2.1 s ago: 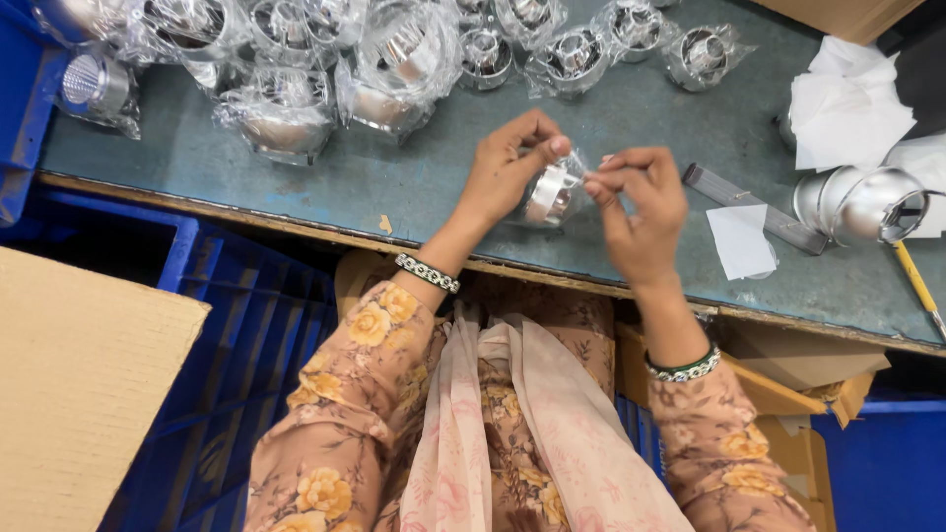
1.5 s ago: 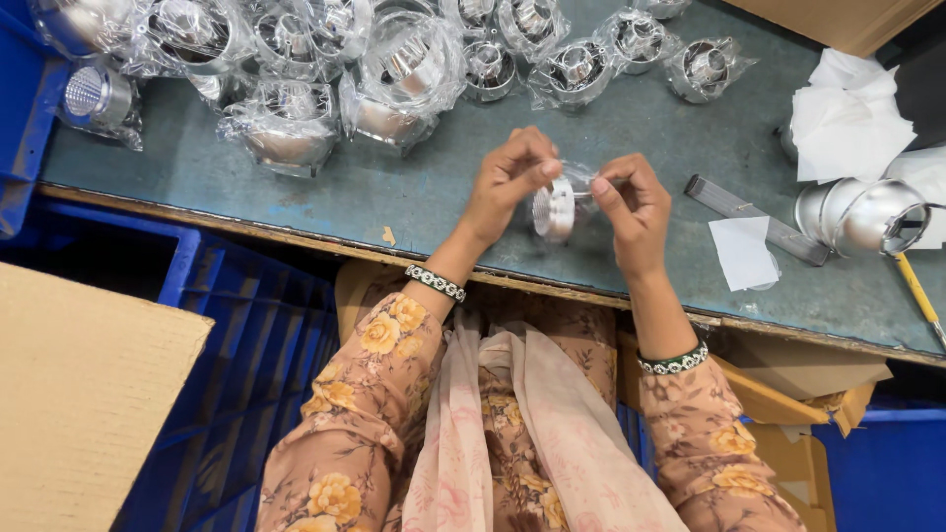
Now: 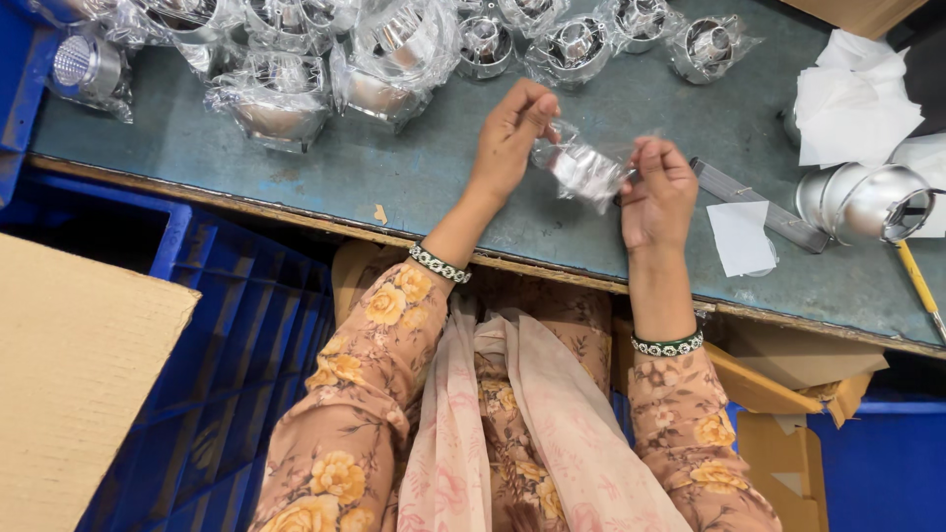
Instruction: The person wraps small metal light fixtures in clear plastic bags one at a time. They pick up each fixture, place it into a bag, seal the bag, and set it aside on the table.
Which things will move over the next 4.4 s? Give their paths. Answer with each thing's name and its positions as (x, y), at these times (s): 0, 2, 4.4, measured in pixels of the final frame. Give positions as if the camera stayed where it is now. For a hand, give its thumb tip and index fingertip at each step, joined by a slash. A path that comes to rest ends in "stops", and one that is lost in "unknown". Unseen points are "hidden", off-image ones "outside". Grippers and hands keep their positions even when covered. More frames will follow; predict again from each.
small chrome light fixture: (587, 171) (614, 157) hidden
clear plastic bag: (569, 155) (597, 170) (520, 150)
right hand: (647, 146)/(639, 152) (650, 122)/(658, 139) (676, 54)/(681, 38)

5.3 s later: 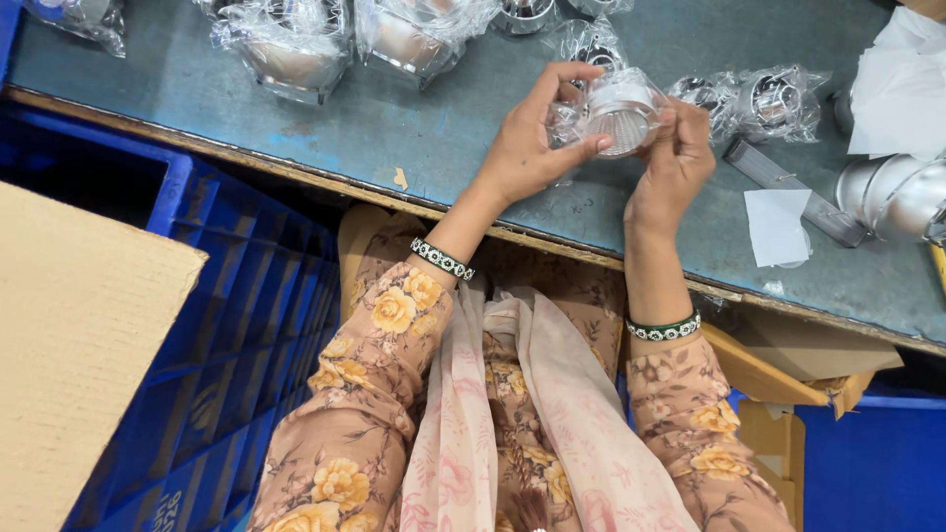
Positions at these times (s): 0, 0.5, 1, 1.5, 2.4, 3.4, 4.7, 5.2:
small chrome light fixture: (621, 114) (634, 132) (609, 136) (624, 131) (603, 129) (604, 134) (605, 118) (601, 115)
clear plastic bag: (563, 148) (578, 148) (550, 174) stops
clear plastic bag: (628, 96) (623, 111) (640, 151) (644, 138) (612, 114) (596, 119) (594, 106) (599, 104)
left hand: (604, 148)/(592, 78) (620, 154)/(621, 90) (585, 111)/(596, 126) (596, 101)/(582, 127) (599, 122)/(605, 92) (582, 99)/(582, 101) (563, 87)/(567, 89) (571, 92)/(572, 94)
right hand: (670, 109)/(656, 105) (703, 118)/(674, 127) (582, 197)/(647, 75) (601, 162)/(645, 80) (597, 136)/(628, 86) (557, 150)/(625, 94) (574, 152)/(624, 88) (582, 143)/(609, 116)

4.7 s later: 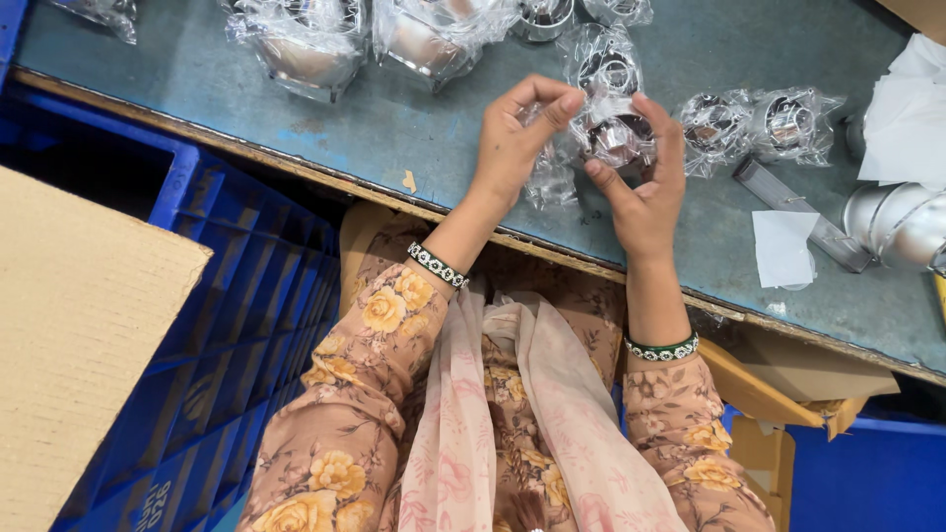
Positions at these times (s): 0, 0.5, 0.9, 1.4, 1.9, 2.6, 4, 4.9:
small chrome light fixture: (615, 133) (611, 130) (617, 131) (601, 159) (606, 139) (598, 139) (605, 138) (665, 119)
clear plastic bag: (605, 121) (609, 119) (629, 116) (605, 146) (624, 133) (615, 135) (648, 130) (619, 150)
left hand: (574, 101)/(578, 102) (581, 105)/(582, 107) (603, 140)/(623, 99) (605, 143)/(597, 136) (576, 110)/(575, 106) (579, 117)/(575, 110) (616, 178)/(591, 94) (590, 158)/(614, 105)
right hand: (582, 165)/(636, 104) (590, 157)/(619, 132) (629, 123)/(638, 115) (615, 126)/(620, 129) (688, 128)/(676, 130) (672, 115)/(654, 121) (679, 139)/(680, 149) (722, 116)/(719, 99)

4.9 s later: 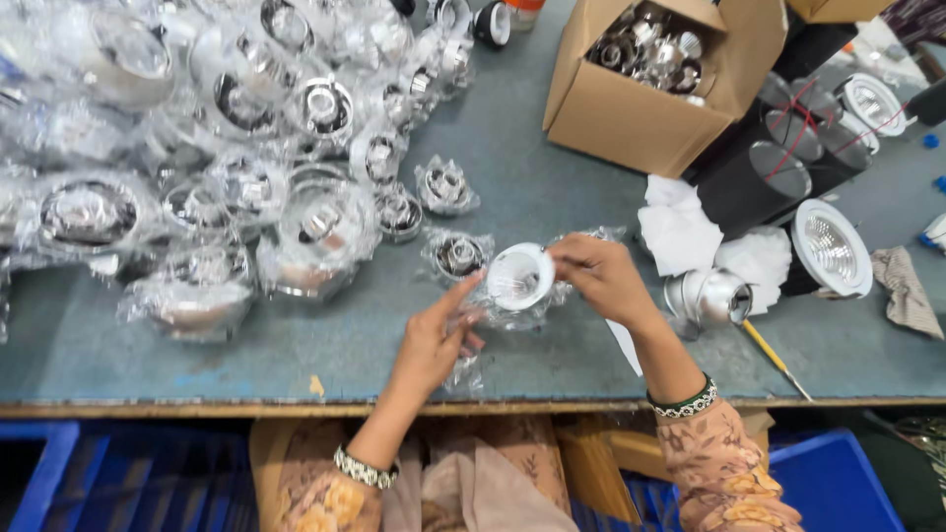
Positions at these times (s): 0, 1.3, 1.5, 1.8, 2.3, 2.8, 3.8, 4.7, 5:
small chrome light fixture: hidden (556, 266) (493, 292) (498, 325) (491, 331) (495, 335) (492, 314) (480, 318) (481, 311)
clear plastic bag: hidden (558, 280) (487, 315) (495, 347) (496, 348) (495, 350) (504, 316) (498, 323) (489, 328)
left hand: (475, 323)/(479, 279) (472, 326)/(487, 317) (518, 355)/(471, 266) (515, 371)/(496, 285) (507, 360)/(491, 295) (495, 369)/(494, 309) (503, 345)/(471, 292) (505, 344)/(466, 290) (496, 343)/(469, 280)
right hand: (558, 265)/(551, 254) (543, 303)/(561, 245) (501, 317)/(518, 273) (523, 314)/(523, 301) (513, 346)/(510, 318) (519, 353)/(530, 338) (543, 273)/(539, 277) (502, 345)/(515, 303) (504, 322)/(507, 295)

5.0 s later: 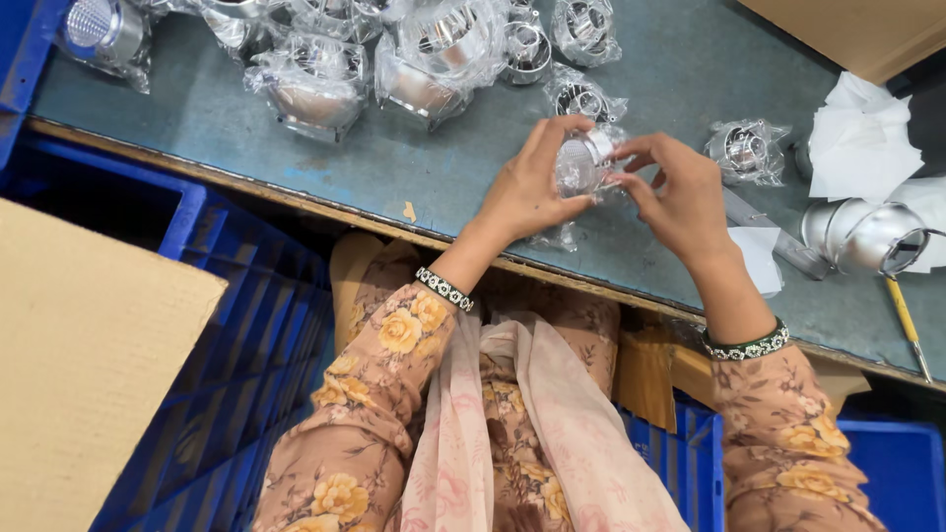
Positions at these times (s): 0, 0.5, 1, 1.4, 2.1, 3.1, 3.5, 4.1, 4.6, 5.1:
small chrome light fixture: (585, 163) (714, 108) outside hidden hidden hidden hidden hidden hidden hidden
small chrome light fixture: (745, 151) (745, 151) (745, 151) (759, 145) (667, 149) (603, 184) (590, 187) (579, 165) (589, 171) (598, 192)
clear plastic bag: (594, 174) (630, 119) (637, 100) (597, 143) (577, 216) (564, 241) stops
clear plastic bag: (746, 152) (746, 152) (746, 152) (760, 143) (669, 139) (603, 183) (591, 185) (603, 159) (610, 168) (615, 190)
left hand: (589, 203)/(583, 125) (578, 195)/(581, 120) (569, 186)/(598, 141) (582, 160)/(543, 160) (572, 194)/(588, 174) (592, 235)/(620, 148) (614, 232)/(596, 151) (602, 199)/(573, 136) (604, 207)/(588, 142) (610, 234)/(600, 160)
right hand: (607, 179)/(621, 149) (752, 101)/(748, 85) outside (770, 129)/(789, 111) (631, 196)/(703, 134) (626, 185)/(636, 168) (605, 175)/(612, 165) (652, 152)/(642, 150) (672, 160)/(655, 154) (639, 202)/(647, 186)

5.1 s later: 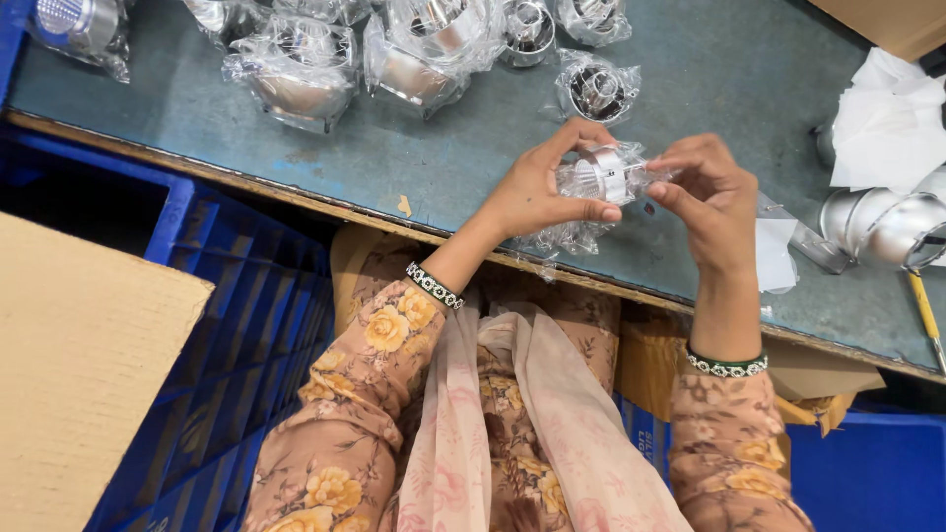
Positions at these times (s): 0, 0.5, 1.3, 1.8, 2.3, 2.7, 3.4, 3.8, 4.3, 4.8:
small chrome light fixture: (603, 176) (601, 169) (607, 147) (599, 160) (607, 161) (624, 151) (608, 181) (630, 174) (744, 74) outside
clear plastic bag: (621, 174) (618, 168) (607, 147) (608, 153) (618, 159) (655, 149) (661, 131) (651, 125) (594, 145) (612, 136)
left hand: (616, 220)/(608, 142) (605, 213)/(602, 145) (599, 164)/(589, 132) (589, 147)/(572, 141) (574, 137)/(563, 134) (577, 138)/(565, 137) (602, 176)/(582, 152) (585, 146)/(572, 148) (561, 156)/(533, 155) (577, 148)/(551, 148)
right hand: (648, 187)/(656, 169) (656, 168)/(670, 169) (617, 152)/(625, 156) (634, 169)/(632, 176) (629, 169)/(639, 171) (681, 144)/(676, 143) (654, 135)/(688, 109) (649, 174)/(640, 154) (765, 66)/(763, 58) outside

